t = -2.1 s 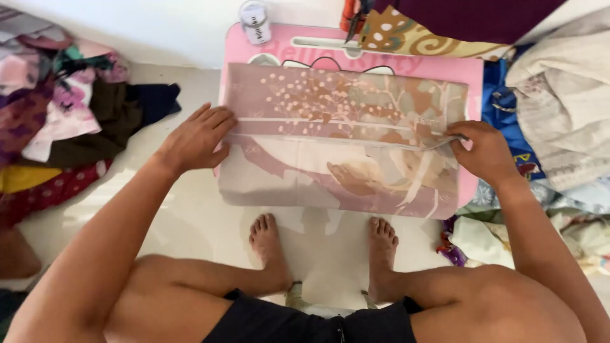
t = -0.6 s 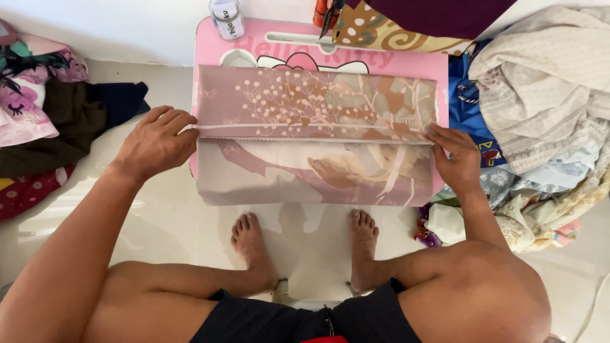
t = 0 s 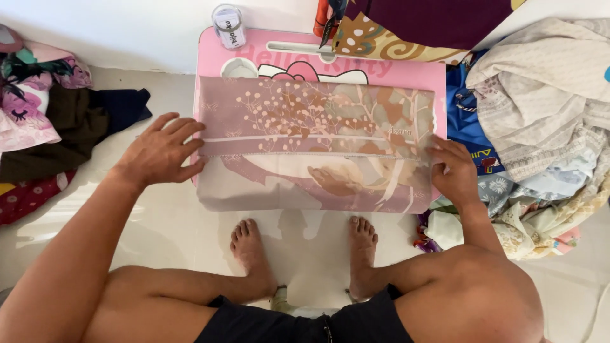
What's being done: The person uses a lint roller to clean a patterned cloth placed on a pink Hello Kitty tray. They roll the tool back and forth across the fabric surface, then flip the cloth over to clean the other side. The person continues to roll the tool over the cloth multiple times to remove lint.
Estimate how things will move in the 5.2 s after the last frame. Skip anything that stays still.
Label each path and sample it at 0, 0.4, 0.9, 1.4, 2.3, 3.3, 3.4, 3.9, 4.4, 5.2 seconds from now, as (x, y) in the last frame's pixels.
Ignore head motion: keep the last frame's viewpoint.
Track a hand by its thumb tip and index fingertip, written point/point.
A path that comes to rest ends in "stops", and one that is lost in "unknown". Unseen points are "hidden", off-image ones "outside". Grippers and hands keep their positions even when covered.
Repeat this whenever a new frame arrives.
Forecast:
mauve floral patterned cloth: (315, 145) (312, 148) (309, 142) (313, 142) (317, 135) (308, 129) stops
blue-handled lint roller: hidden outside outside outside outside outside outside outside outside (352, 84)
left hand: (206, 154)/(195, 144) (286, 130)/(284, 89) (269, 111)/(253, 75) (209, 79)/(207, 66) (201, 57)/(202, 55) (225, 116)/(209, 85) (223, 118)/(206, 87) (202, 100)/(186, 84) (329, 197)/(317, 172) (287, 116)/(281, 100)
right hand: (438, 157)/(426, 150) (348, 123)/(351, 95) (373, 118)/(387, 85) (428, 91)/(428, 73) (430, 71)/(430, 67) (404, 132)/(432, 107) (400, 140)/(425, 115) outside (591, 10)/outside (367, 95)/(362, 76)

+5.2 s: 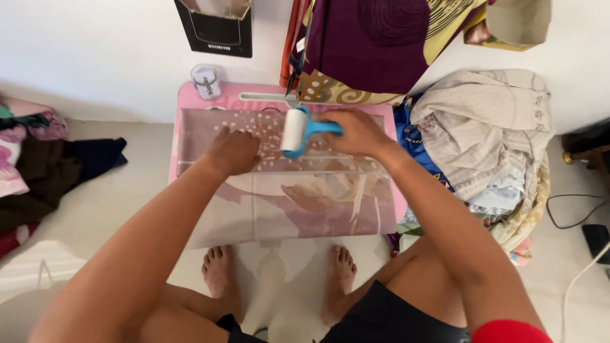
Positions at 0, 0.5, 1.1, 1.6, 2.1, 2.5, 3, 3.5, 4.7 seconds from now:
blue-handled lint roller: (310, 129) (365, 116) (259, 126) (286, 133) (351, 144) (219, 154) (167, 136) (197, 125) (391, 131)
left hand: (258, 160)/(253, 147) (227, 164)/(220, 154) (194, 158)/(189, 150) (176, 169)/(179, 147) (174, 170)/(172, 144) (155, 169)/(140, 150) (159, 160)/(141, 149) (171, 173)/(148, 147) (172, 177)/(180, 149)
right hand: (325, 138)/(319, 122) (386, 123)/(380, 112) (283, 130)/(271, 119) (311, 140)/(301, 128) (376, 149)/(369, 138) (250, 160)/(234, 148) (201, 141)/(185, 129) (231, 126)/(218, 116) (407, 139)/(404, 125)

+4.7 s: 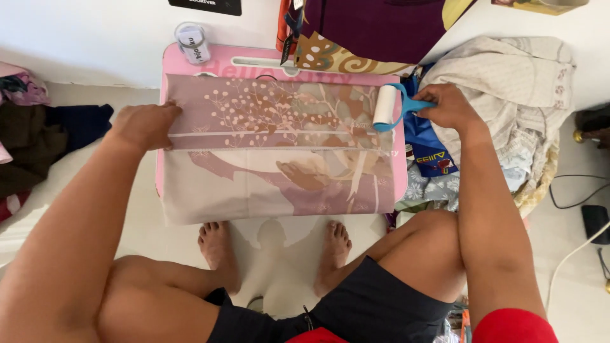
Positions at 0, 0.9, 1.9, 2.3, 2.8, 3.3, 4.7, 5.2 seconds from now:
blue-handled lint roller: (401, 106) (389, 118) (288, 116) (188, 96) (172, 114) (181, 119) (341, 91) (369, 107)
left hand: (163, 146)/(171, 115) (166, 149)/(148, 120) (154, 147)/(137, 153) (155, 145)/(140, 153) (154, 144)/(137, 150) (152, 144)/(133, 145) (194, 123)/(182, 107) (193, 127)/(179, 104)
right hand: (417, 115)/(414, 99) (415, 125)/(404, 111) (308, 120)/(295, 105) (205, 110)/(193, 93) (187, 125)/(182, 108) (199, 123)/(187, 110) (359, 98)/(350, 83) (387, 119)/(382, 99)

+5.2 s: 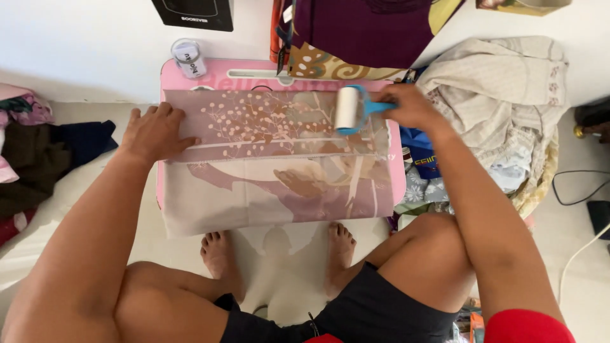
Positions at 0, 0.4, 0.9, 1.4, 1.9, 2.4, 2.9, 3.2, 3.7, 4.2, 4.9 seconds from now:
blue-handled lint roller: (363, 109) (348, 123) (368, 124) (238, 136) (382, 127) (311, 100) (398, 110) (342, 109) (246, 111) (392, 134) (237, 142)
left hand: (194, 139)/(180, 118) (194, 147)/(180, 117) (175, 154)/(162, 121) (163, 153)/(155, 120) (165, 150)/(166, 125) (160, 157)/(160, 128) (162, 158)/(158, 128) (158, 157)/(153, 126) (153, 158)/(144, 128) (167, 158)/(133, 168) (134, 170)/(111, 180)
right hand: (382, 119)/(376, 100) (367, 128)/(357, 117) (389, 131)/(378, 116) (260, 143)/(246, 131) (400, 133)/(393, 120) (329, 106)/(318, 90) (418, 119)/(408, 103) (361, 115)/(351, 101) (265, 119)/(254, 105) (416, 143)/(405, 130) (263, 142)/(245, 132)

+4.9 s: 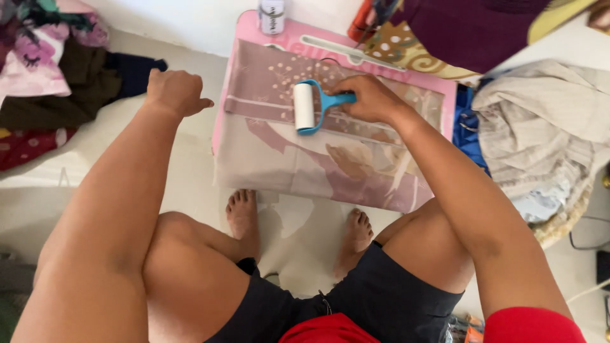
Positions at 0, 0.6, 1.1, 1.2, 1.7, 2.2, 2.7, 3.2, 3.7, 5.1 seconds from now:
blue-handled lint roller: (321, 103) (241, 73) (251, 36) (253, 35) (422, 85) (443, 106) (486, 137) (400, 116) (482, 133) outside
left hand: (205, 104)/(183, 106) (180, 82)/(169, 80) (237, 78)/(233, 72) (246, 85)/(243, 81) (254, 100)/(255, 90) (246, 100)/(243, 86) (247, 99)/(249, 80) (245, 100)/(242, 82) (244, 100)/(239, 83) (211, 86)/(216, 71)
right hand: (347, 110)/(331, 96) (279, 91)/(268, 72) (277, 59)/(273, 42) (281, 56)/(273, 40) (439, 99)/(433, 84) (441, 113)/(436, 99) (485, 145)/(477, 136) (400, 127)/(388, 108) (485, 147)/(477, 131) outside

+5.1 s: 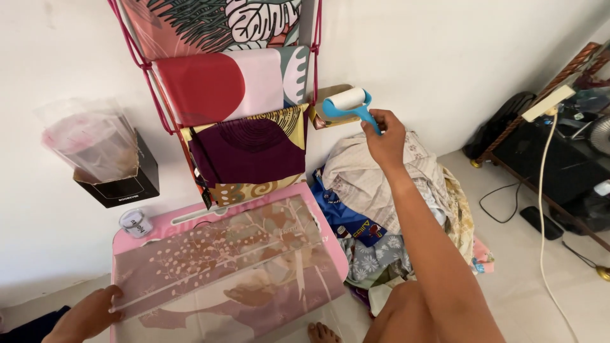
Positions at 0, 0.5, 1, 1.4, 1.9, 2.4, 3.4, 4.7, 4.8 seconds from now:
mauve floral patterned cloth: (221, 281) (221, 281) (244, 276) (249, 269) (249, 262) (246, 267) (238, 266) (235, 250) (235, 248)
blue-handled lint roller: (356, 109) (352, 122) (347, 133) (347, 133) (347, 133) (347, 133) (347, 133) hidden hidden
left hand: (119, 316)/(121, 298) (125, 321)/(121, 295) (172, 337)/(156, 342) outside outside outside (131, 338)/(130, 336) (138, 285)/(116, 273) (138, 291)/(115, 278)
right hand: (364, 124)/(369, 114) (362, 138)/(366, 124) (357, 219)/(382, 219) (336, 266)/(345, 266) (352, 262)/(361, 262) (350, 271)/(346, 259) (341, 251)/(338, 249) (319, 218)/(315, 196) (320, 219)/(315, 197)

